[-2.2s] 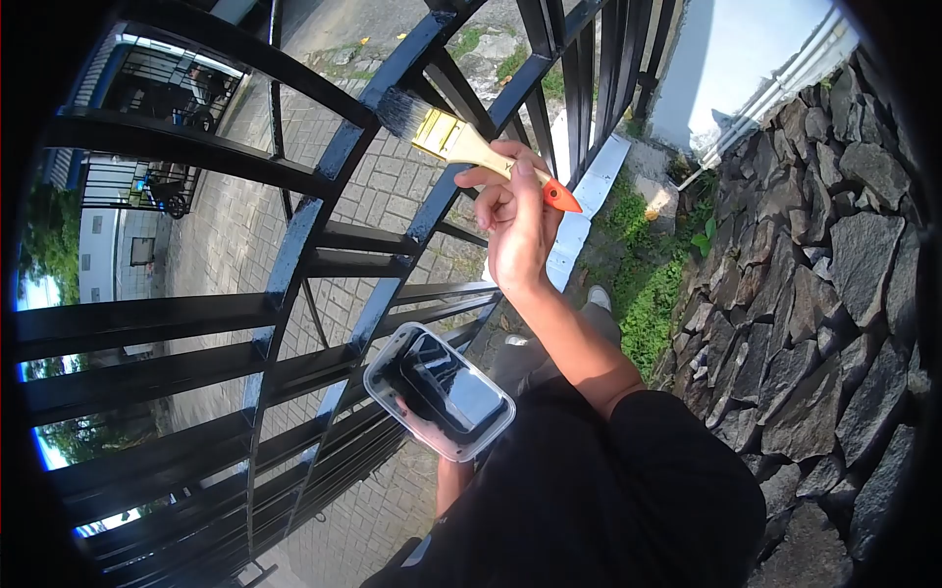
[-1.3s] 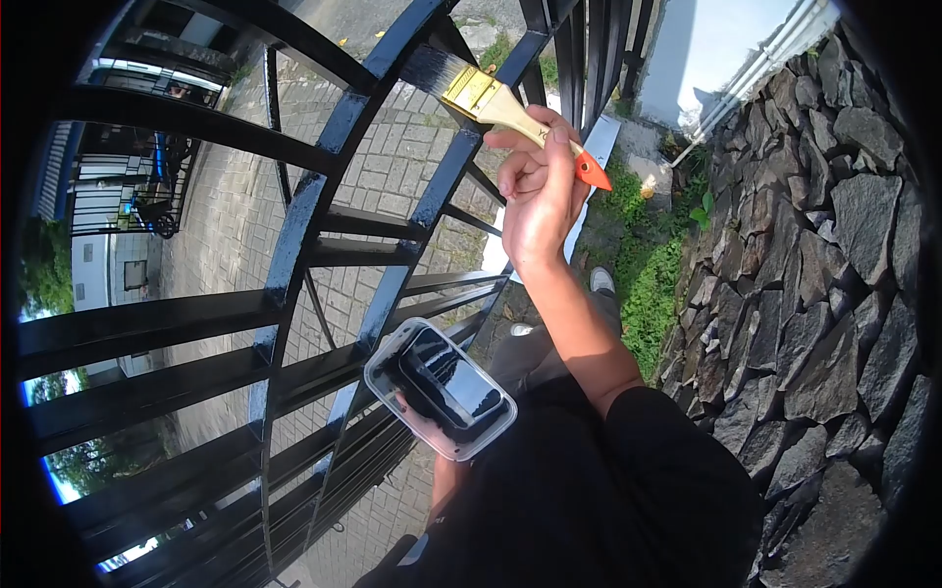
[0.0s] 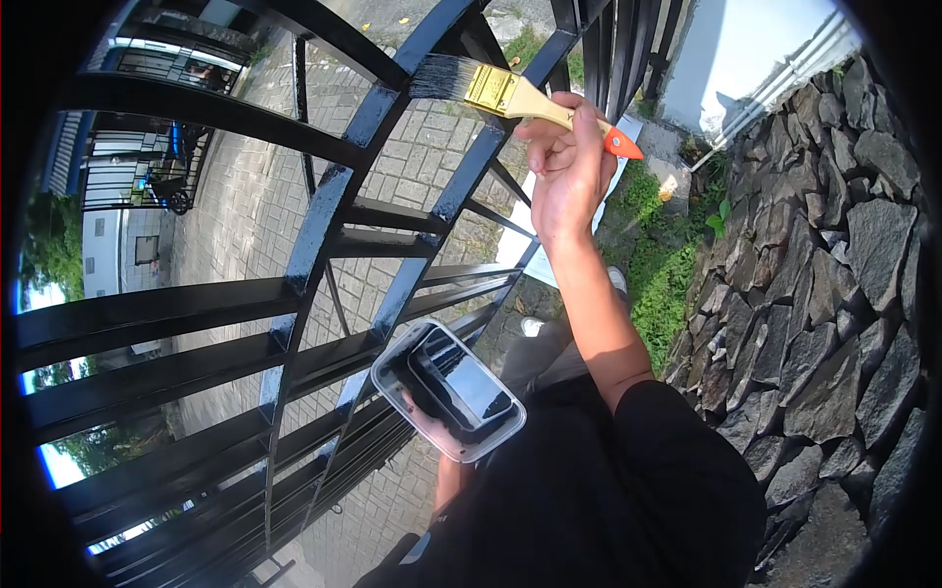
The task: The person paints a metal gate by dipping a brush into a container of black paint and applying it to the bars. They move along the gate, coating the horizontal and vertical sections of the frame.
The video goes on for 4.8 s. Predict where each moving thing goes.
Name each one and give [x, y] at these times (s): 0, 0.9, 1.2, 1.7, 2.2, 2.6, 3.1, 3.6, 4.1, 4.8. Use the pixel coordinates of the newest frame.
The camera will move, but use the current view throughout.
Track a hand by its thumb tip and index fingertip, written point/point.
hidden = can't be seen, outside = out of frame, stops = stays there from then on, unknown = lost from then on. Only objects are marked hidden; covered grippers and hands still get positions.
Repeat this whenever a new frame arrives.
wooden paintbrush with orange tip: [530, 101] [564, 67] [555, 75] [557, 78] [551, 83] [567, 68] [575, 42] [598, 25] outside outside
clear plastic container of black paint: [449, 390] [471, 390] [472, 390] [470, 388] [468, 390] [472, 387] [479, 378] [495, 368] [499, 358] [526, 351]
left hand: [401, 391]/[429, 362] [424, 392]/[450, 362] [426, 395]/[450, 364] [425, 390]/[446, 361] [424, 389]/[446, 362] [426, 386]/[450, 358] [432, 382]/[456, 348] [447, 371]/[468, 335] [451, 368]/[470, 331] [477, 370]/[496, 331]
right hand: [589, 109]/[556, 99] [623, 81]/[586, 68] [612, 82]/[577, 74] [613, 88]/[578, 78] [605, 91]/[573, 82] [621, 80]/[586, 72] [630, 57]/[597, 47] [647, 42]/[614, 30] outside outside

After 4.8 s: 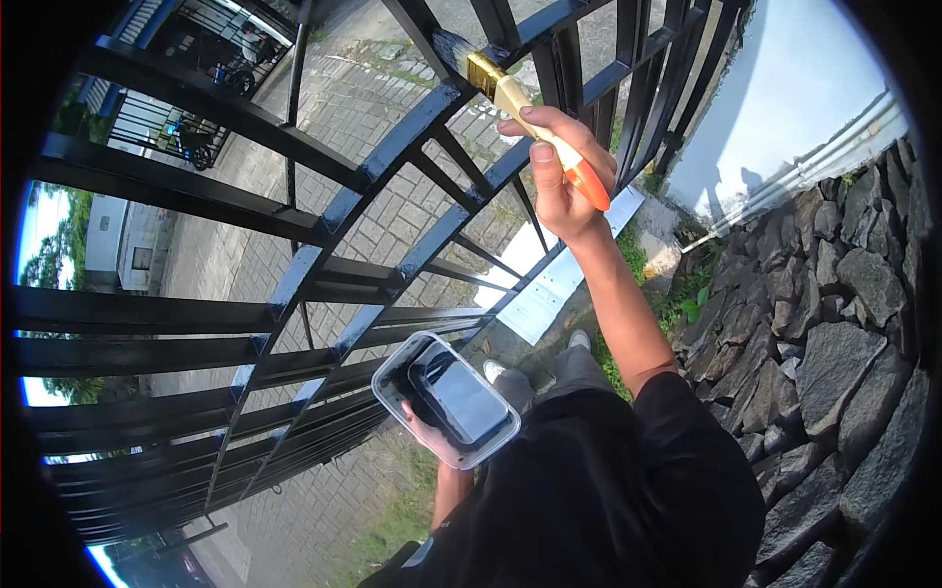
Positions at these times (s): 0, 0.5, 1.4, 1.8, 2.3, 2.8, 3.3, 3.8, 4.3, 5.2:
wooden paintbrush with orange tip: [518, 106] [530, 147] [525, 118] [532, 126] [533, 134] [525, 144] [526, 151] [557, 141] [606, 103] [587, 110]
right hand: [533, 142]/[528, 113] [553, 175]/[540, 151] [543, 154]/[536, 128] [545, 159]/[540, 138] [547, 161]/[541, 142] [542, 177]/[533, 154] [540, 188]/[535, 164] [574, 176]/[570, 149] [647, 127]/[627, 110] [624, 130]/[602, 114]

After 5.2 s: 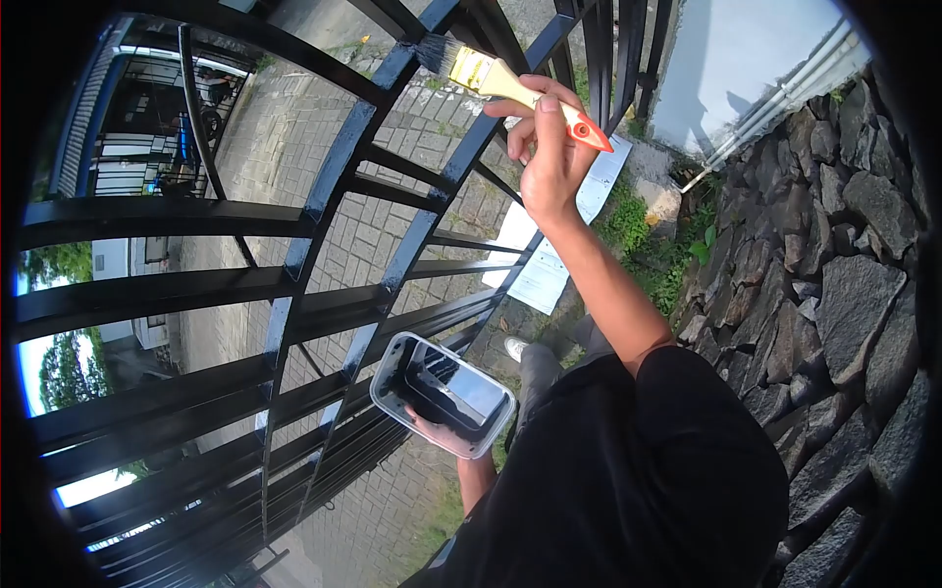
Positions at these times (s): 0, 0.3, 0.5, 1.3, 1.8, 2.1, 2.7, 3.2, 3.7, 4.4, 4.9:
wooden paintbrush with orange tip: [508, 87] [557, 51] [574, 22] [551, 17] outside [581, 2] [581, 7] [574, 8] [573, 12] [560, 44] [573, 30]
right hand: [556, 98]/[529, 85] [599, 65]/[574, 51] [617, 38]/[588, 23] [594, 9]/[563, 9] outside [616, 10]/outside [617, 20]/[593, 5] [611, 23]/[586, 8] [609, 22]/[586, 9] [601, 55]/[573, 40] [610, 36]/[585, 25]

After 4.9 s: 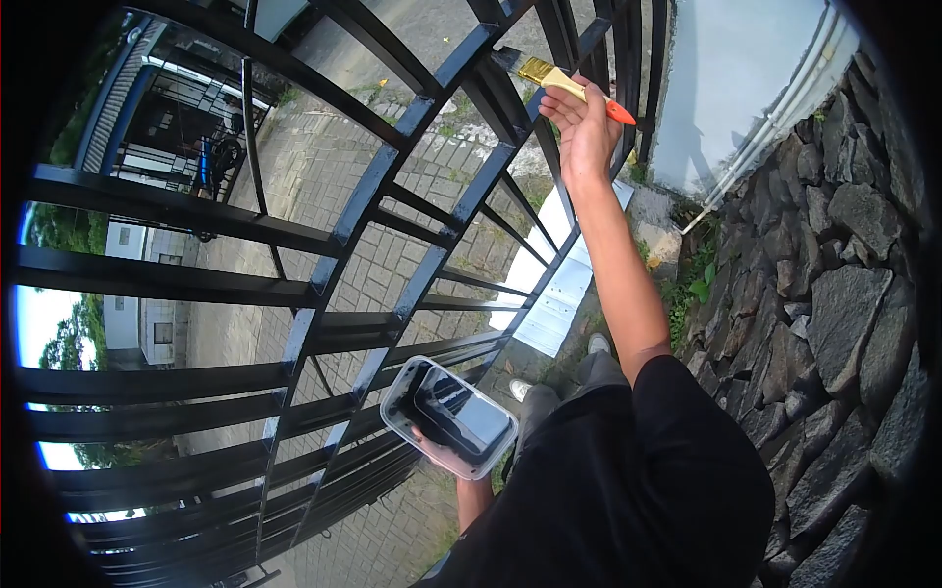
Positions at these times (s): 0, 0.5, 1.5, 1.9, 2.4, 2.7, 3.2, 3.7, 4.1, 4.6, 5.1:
wooden paintbrush with orange tip: [562, 84] [547, 86] [550, 103] [545, 104] [546, 101] [546, 105] [550, 101] [537, 102] [536, 116] [534, 114] [582, 84]
right hand: [592, 87]/[572, 78] [567, 99]/[556, 83] [562, 111]/[551, 99] [551, 114]/[546, 101] [554, 108]/[546, 96] [555, 113]/[548, 101] [559, 111]/[551, 100] [546, 121]/[542, 106] [542, 136]/[538, 121] [540, 132]/[538, 117] [614, 94]/[595, 80]

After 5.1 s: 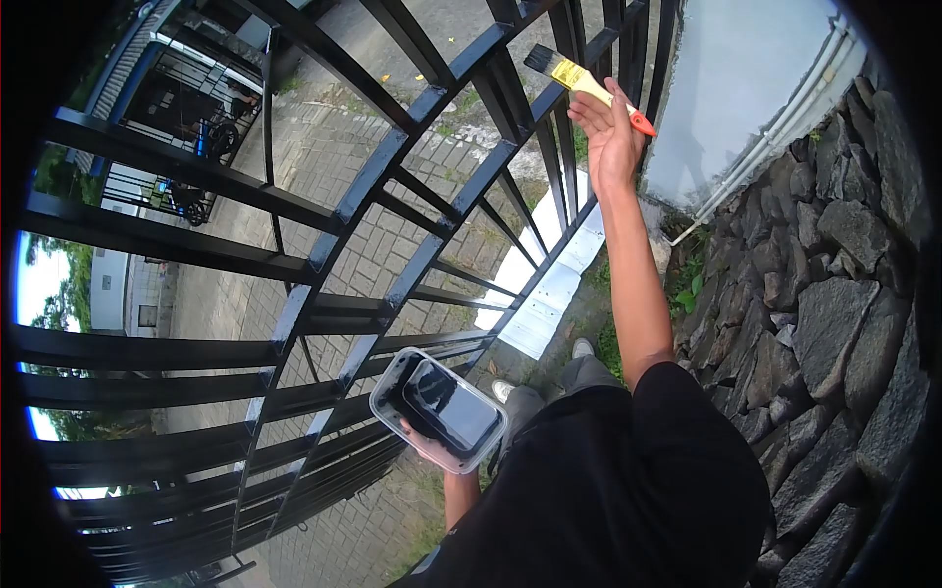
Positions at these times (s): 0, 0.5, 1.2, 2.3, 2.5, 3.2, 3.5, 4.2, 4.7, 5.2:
wooden paintbrush with orange tip: [589, 87] [577, 105] [566, 107] [573, 111] [580, 143] [575, 101] [583, 147] [574, 104] [571, 78] [562, 78]
right hand: [619, 99]/[601, 85] [598, 115]/[583, 101] [594, 114]/[575, 105] [599, 114]/[581, 107] [598, 140]/[584, 135] [601, 105]/[584, 98] [596, 144]/[585, 140] [597, 106]/[580, 98] [601, 86]/[582, 74] [572, 96]/[565, 78]

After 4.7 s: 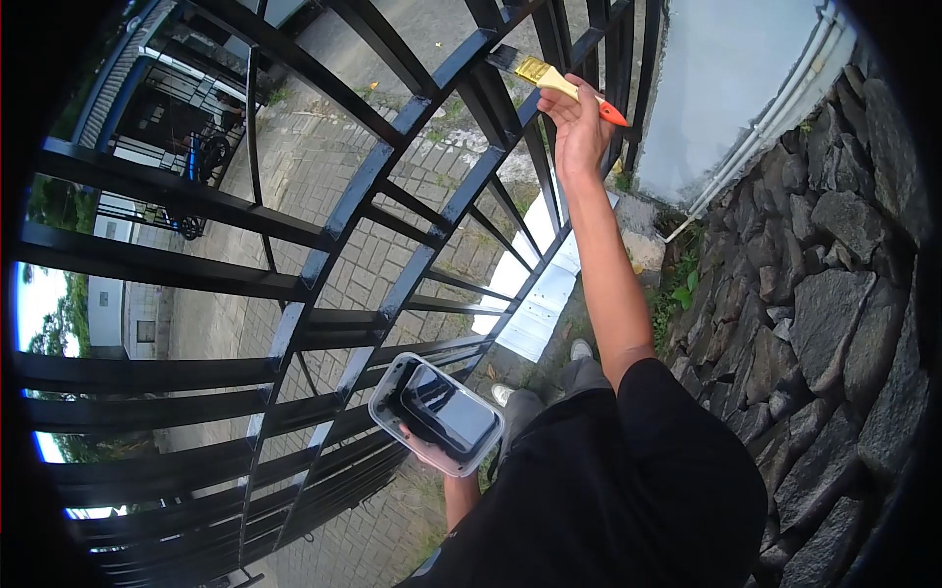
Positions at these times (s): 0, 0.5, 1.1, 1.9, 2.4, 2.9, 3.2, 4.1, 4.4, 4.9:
wooden paintbrush with orange tip: [556, 82] [547, 84] [524, 144] [533, 163] [604, 93] [566, 106] [590, 130] [556, 157] stops
clear plastic container of black paint: [437, 415] [436, 415] [442, 419] [444, 422] [440, 414] [466, 356] [473, 325] [480, 305] [473, 316] [467, 327]
left hand: [422, 425]/[416, 409] [415, 428]/[415, 410] [416, 437]/[416, 418] [409, 434]/[422, 411] [403, 415]/[431, 390] [444, 346]/[464, 323] [447, 313]/[472, 289] [451, 298]/[483, 270] [449, 306]/[478, 282] [440, 315]/[467, 290]
right hand: [587, 89]/[567, 78] [556, 102]/[550, 83] [525, 162]/[521, 144] [535, 171]/[533, 159] [639, 107]/[617, 91] [593, 106]/[569, 101] [606, 129]/[589, 127] [557, 175]/[557, 156] stops

